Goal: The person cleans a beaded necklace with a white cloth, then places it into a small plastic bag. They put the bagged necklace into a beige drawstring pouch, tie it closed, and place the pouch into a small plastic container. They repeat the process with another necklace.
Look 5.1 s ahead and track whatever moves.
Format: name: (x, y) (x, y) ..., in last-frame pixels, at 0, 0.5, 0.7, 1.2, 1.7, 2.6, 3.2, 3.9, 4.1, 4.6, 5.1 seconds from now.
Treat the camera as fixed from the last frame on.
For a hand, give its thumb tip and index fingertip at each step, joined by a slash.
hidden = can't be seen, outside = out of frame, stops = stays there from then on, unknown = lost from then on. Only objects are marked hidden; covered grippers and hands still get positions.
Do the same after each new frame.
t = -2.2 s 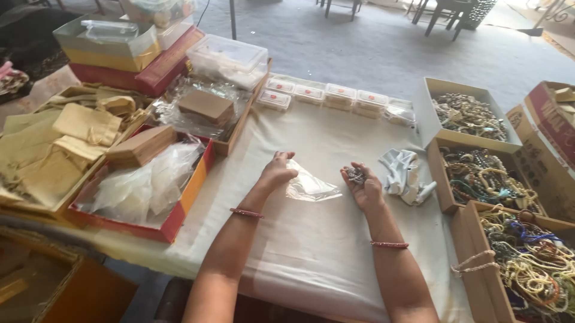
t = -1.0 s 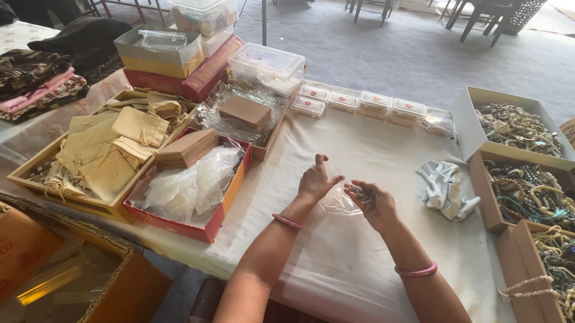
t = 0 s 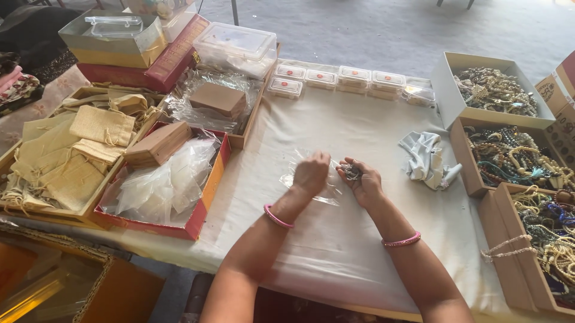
beaded necklace: (351, 171) (352, 171) (354, 167) (345, 173) (322, 166) (328, 156) (321, 156) (313, 157) (312, 156) (313, 159) (324, 160)
small clear plastic bag: (314, 184) (312, 163) (325, 166) (329, 171) (322, 164) (328, 144) (314, 131) (316, 146) (316, 147) (319, 146) (329, 155)
left hand: (325, 171)/(323, 156) (333, 172)/(330, 168) (328, 167)/(325, 168) (324, 158)/(327, 157) (317, 149)/(319, 147) (305, 144)/(301, 128) (307, 143)/(313, 132) (299, 137)/(317, 138) (297, 137)/(314, 137) (298, 137)/(313, 136) (327, 156)/(327, 150)
right hand: (357, 161)/(347, 159) (357, 160)/(347, 161) (362, 156)/(352, 156) (348, 159)/(338, 162) (320, 146)/(323, 139) (329, 118)/(327, 115) (309, 147)/(319, 126) (325, 120)/(334, 117) (326, 128)/(334, 128) (334, 137)/(342, 134) (372, 156)/(369, 144)

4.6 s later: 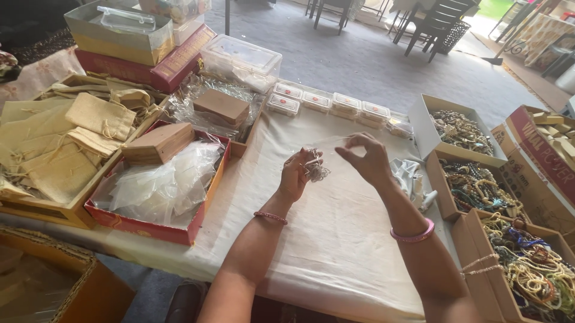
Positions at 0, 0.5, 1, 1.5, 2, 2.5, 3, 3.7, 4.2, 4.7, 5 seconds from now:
beaded necklace: (315, 170) (322, 172) (323, 177) (318, 176) (320, 179) (317, 170) (317, 171) (338, 190) (335, 196) stops
small clear plastic bag: (322, 158) (327, 168) (336, 169) (333, 173) (337, 180) (343, 174) (343, 169) (343, 187) (336, 191) stops
left hand: (302, 148)/(315, 149) (325, 169)/(324, 164) (330, 180)/(331, 176) (327, 176)/(326, 174) (324, 175)/(326, 170) (315, 165)/(322, 164) (327, 178)/(329, 164) (338, 177)/(333, 173) (339, 182)/(336, 178) (333, 178)/(333, 178) (333, 181)/(335, 179)
right hand: (338, 151)/(346, 149) (367, 173)/(364, 162) (360, 177)/(361, 169) (350, 183)/(347, 179) (351, 185)/(350, 175) (371, 175)/(364, 171) (367, 172)/(370, 173) (350, 180)/(345, 176) (344, 183)/(338, 182) (343, 182)/(337, 178) (342, 187)/(340, 178)

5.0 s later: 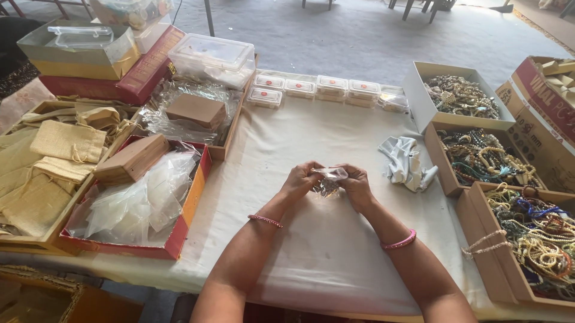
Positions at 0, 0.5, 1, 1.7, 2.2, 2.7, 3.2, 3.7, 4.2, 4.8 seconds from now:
beaded necklace: (326, 187) (319, 178) (329, 176) (320, 182) (324, 173) (328, 165) (327, 166) (328, 171) (332, 166) (342, 167)
small clear plastic bag: (328, 179) (319, 175) (330, 174) (320, 180) (319, 170) (328, 163) (327, 163) (329, 169) (334, 166) (343, 164)
beige drawstring pouch: (63, 169) (63, 169) (63, 169) (63, 169) (63, 169) (63, 169) (67, 171) (70, 68) (310, 163) (307, 169)
left hand: (324, 173)/(327, 169) (315, 172)/(320, 166) (320, 164)/(321, 162) (320, 172)/(322, 171) (313, 169)/(311, 167) (34, 136)/(37, 133) (72, 164)/(54, 163) (86, 95)/(88, 76) (309, 164)/(307, 162) (323, 187)/(316, 178)
right hand: (333, 177)/(331, 169) (337, 181)/(330, 174) (337, 167)/(333, 170) (327, 175)/(325, 171) (324, 171)/(324, 164) (340, 163)/(338, 160) (339, 166)/(337, 161) (340, 169)/(338, 167) (344, 165)/(342, 163) (354, 167)/(351, 157)

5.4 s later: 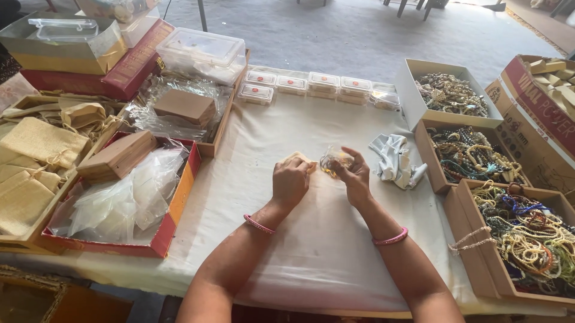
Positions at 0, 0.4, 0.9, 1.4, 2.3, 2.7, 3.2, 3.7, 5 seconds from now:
beaded necklace: (330, 166) (322, 173) (320, 189) (321, 190) (319, 189) (318, 188) (314, 182) (312, 176) hidden
small clear plastic bag: (333, 162) (325, 172) (322, 186) (321, 188) (319, 184) (318, 188) (314, 182) (312, 176) hidden
beige drawstring pouch: (300, 162) (302, 163) (303, 165) (305, 163) (315, 164) (307, 163) (303, 159) (304, 157) (307, 160)
left hand: (311, 169)/(313, 166) (308, 174)/(310, 161) (314, 177)/(317, 170) (313, 179)/(319, 169) (310, 178)/(310, 170) (304, 176)/(303, 168) (303, 177)/(302, 166) (297, 169)/(296, 157) (297, 167)/(297, 156)
right hand: (333, 164)/(340, 150) (324, 170)/(326, 166) (319, 181)/(319, 175) (319, 178)/(322, 170) (320, 184)/(321, 175) (315, 191)/(312, 176) (313, 175)/(308, 172) (305, 178)/(307, 155) (312, 168)/(312, 162)

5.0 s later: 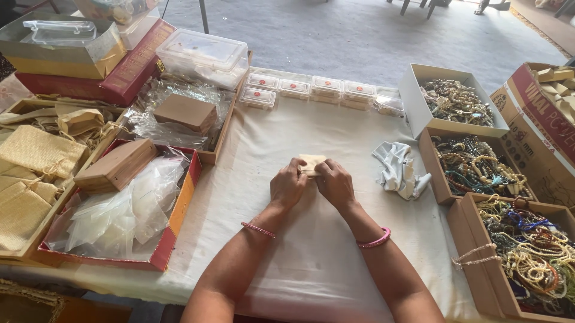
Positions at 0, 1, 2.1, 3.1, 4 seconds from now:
left hand: (302, 174)/(301, 162) (306, 185)/(306, 180) (289, 180)/(294, 174) (299, 190)/(302, 175) outside
right hand: (316, 174)/(317, 169) (312, 187)/(314, 164) (328, 175)/(324, 173) (312, 183)/(310, 176) (314, 181)/(316, 175)

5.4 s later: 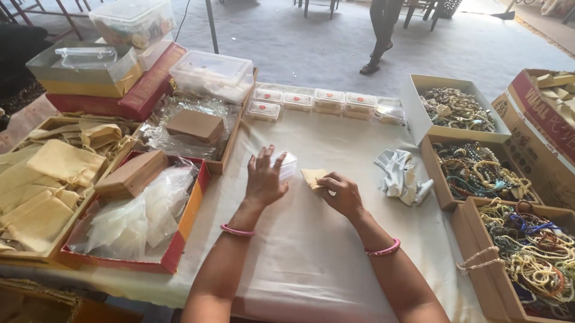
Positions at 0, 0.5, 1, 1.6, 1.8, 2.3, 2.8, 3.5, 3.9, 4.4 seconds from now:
beige drawstring pouch: (314, 179) (317, 176) (326, 173) (296, 181) (298, 184) (302, 186) (304, 189) (303, 182) stops
small clear hinged plastic container: (285, 167) (289, 166) (296, 173) stops
left hand: (286, 182)/(283, 152) (280, 166)/(265, 158) (281, 167)/(278, 164) (282, 174)/(285, 168) (289, 184)/(293, 175) (302, 204)/(292, 189) (303, 204)/(297, 186) (302, 195)/(295, 186) (305, 196)/(295, 182) (303, 199)/(291, 184)
right hand: (323, 188)/(319, 181) (316, 194)/(318, 178) (343, 175)/(339, 166) (315, 188)/(307, 184) (313, 193)/(305, 188) (308, 200)/(307, 190) (307, 201)/(309, 184) (318, 200)/(313, 190) (313, 190)/(308, 185) (303, 200)/(313, 195)

